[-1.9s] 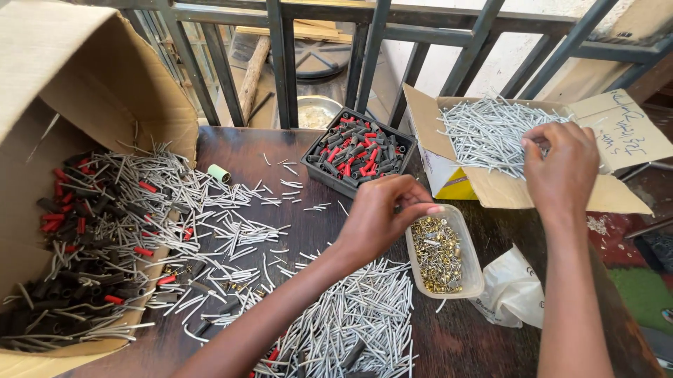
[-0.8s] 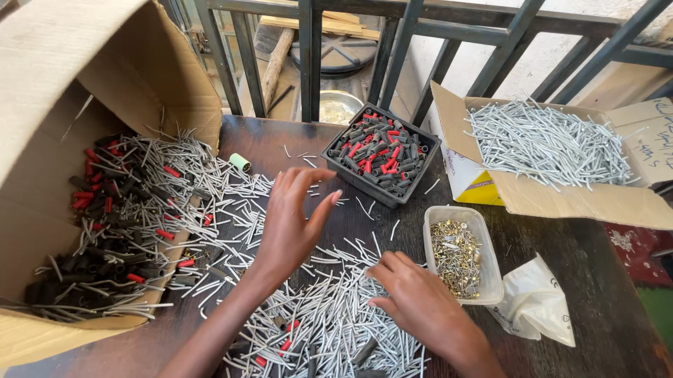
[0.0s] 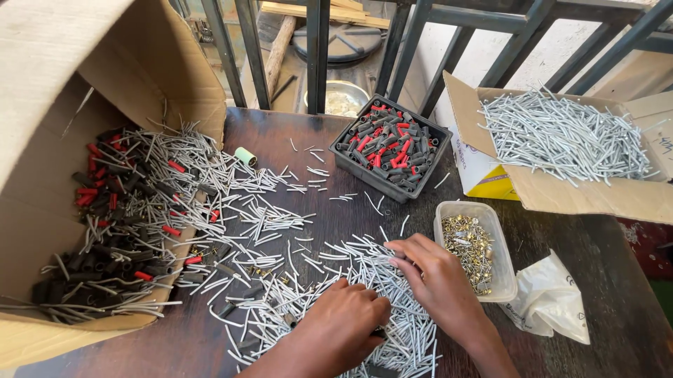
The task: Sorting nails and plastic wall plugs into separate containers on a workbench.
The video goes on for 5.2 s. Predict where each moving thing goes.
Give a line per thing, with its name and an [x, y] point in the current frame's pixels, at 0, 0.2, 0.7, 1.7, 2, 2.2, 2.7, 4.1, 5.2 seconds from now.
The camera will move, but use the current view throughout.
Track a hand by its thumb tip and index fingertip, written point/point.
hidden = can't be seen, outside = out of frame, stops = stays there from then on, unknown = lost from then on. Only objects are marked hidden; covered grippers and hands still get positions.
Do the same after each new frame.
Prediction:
dark grey plastic wall plug: [379, 333] [383, 306] [396, 257] hidden hidden hidden hidden hidden hidden
small bunch of grey nails: [397, 255] [408, 247] [554, 211] [626, 154] hidden hidden hidden hidden hidden
left hand: [382, 344]/[377, 323] [391, 317]/[389, 307] [399, 263]/[400, 261] [408, 118]/[402, 108] [397, 122]/[390, 114] [349, 143]/[344, 129] [295, 254]/[274, 251] [345, 222]/[335, 218] [240, 261]/[233, 267]
right hand: [391, 260]/[384, 244] [410, 251]/[396, 238] [553, 208]/[554, 199] [603, 140]/[599, 136] [570, 135]/[569, 126] [484, 182]/[478, 178] [368, 274]/[372, 247] [547, 195]/[555, 180] [350, 258]/[345, 249]

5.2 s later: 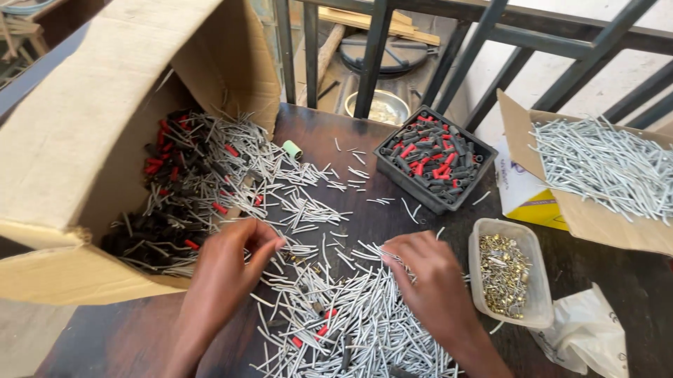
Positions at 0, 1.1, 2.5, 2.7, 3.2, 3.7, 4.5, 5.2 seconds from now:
small bunch of grey nails: [393, 257] [373, 252] hidden hidden hidden hidden hidden hidden
left hand: [286, 242]/[279, 247] [314, 291]/[297, 285] [340, 197]/[333, 187] [294, 238]/[288, 235] [262, 287]/[243, 279] [310, 268]/[301, 259] [417, 193]/[409, 169] [309, 298]/[302, 283]
right hand: [387, 256]/[383, 247] [375, 257]/[374, 251] [520, 204]/[509, 198] [380, 249]/[376, 242] [325, 256]/[331, 254] [391, 267]/[390, 264] [672, 190]/[672, 183] [385, 258]/[383, 242]

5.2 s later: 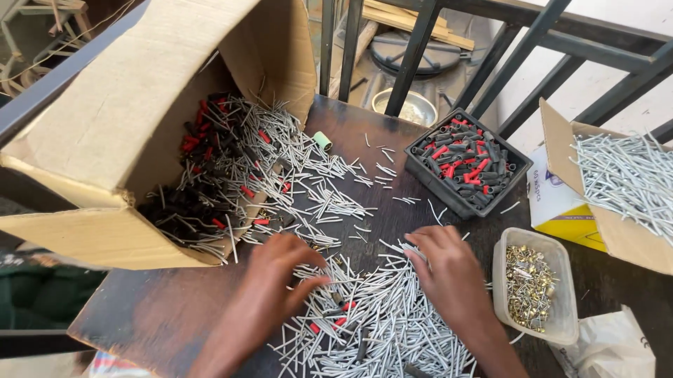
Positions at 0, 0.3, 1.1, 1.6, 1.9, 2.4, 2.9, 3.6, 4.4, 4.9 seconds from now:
small bunch of grey nails: hidden hidden hidden [460, 249] [620, 240] outside hidden hidden hidden hidden
left hand: [332, 284]/[326, 269] [349, 311]/[346, 305] [342, 294]/[344, 288] [397, 228]/[409, 220] [467, 193]/[462, 175] [472, 165]/[457, 158] [312, 194]/[303, 184] [322, 243]/[317, 242] [320, 239]/[316, 236] [533, 279]/[528, 271]
right hand: [408, 253]/[407, 238] [390, 255]/[392, 251] [390, 262]/[392, 265] [462, 254]/[458, 252] [618, 249]/[638, 246] outside [669, 231]/[666, 238] [370, 244]/[373, 227] [392, 241]/[391, 241] outside

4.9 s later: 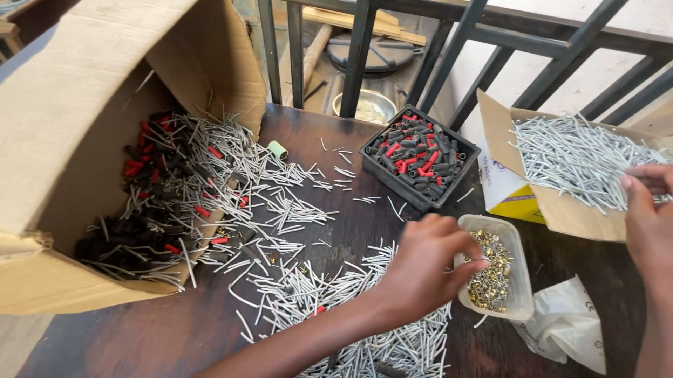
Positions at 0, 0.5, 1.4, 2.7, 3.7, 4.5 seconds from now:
left hand: [483, 267]/[478, 260] [403, 226]/[404, 223] [327, 238]/[324, 236] [519, 257]/[502, 235] [276, 260]/[273, 256] [349, 253]/[342, 258]
right hand: [628, 175]/[631, 171] [510, 193]/[503, 187] [385, 252]/[385, 249] [634, 175]/[640, 167] [397, 271]/[389, 250] [432, 248]/[432, 241]

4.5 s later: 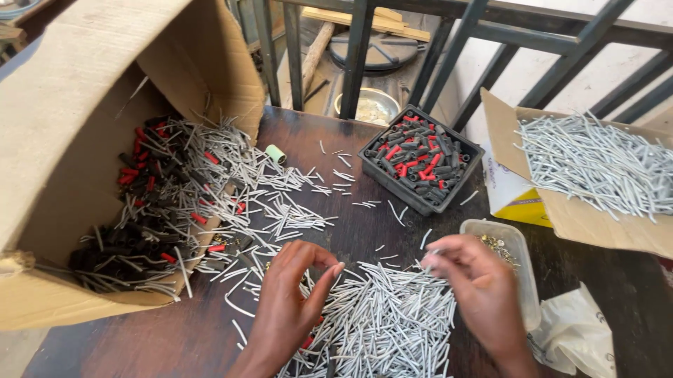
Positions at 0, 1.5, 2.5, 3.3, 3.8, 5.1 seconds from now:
small bunch of grey nails: hidden hidden [393, 275] [386, 293] [476, 237] hidden
left hand: [342, 266]/[335, 271] [296, 249]/[286, 247] [312, 267]/[297, 276] [313, 266]/[310, 267] [391, 263]/[384, 263] [348, 243]/[339, 242]
right hand: [430, 258]/[430, 251] [372, 283]/[375, 265] [390, 273]/[390, 274] [382, 293]/[384, 297] [479, 242]/[477, 239] unknown

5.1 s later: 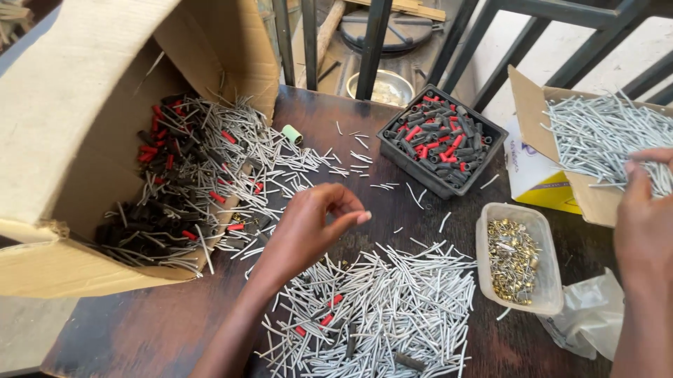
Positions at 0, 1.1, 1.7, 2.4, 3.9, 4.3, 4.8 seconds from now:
left hand: [369, 221]/[360, 219] [323, 297]/[322, 288] [328, 278]/[324, 268] [356, 266]/[351, 266] [355, 270]/[350, 265] [351, 259]/[348, 260] [324, 255]/[326, 260]

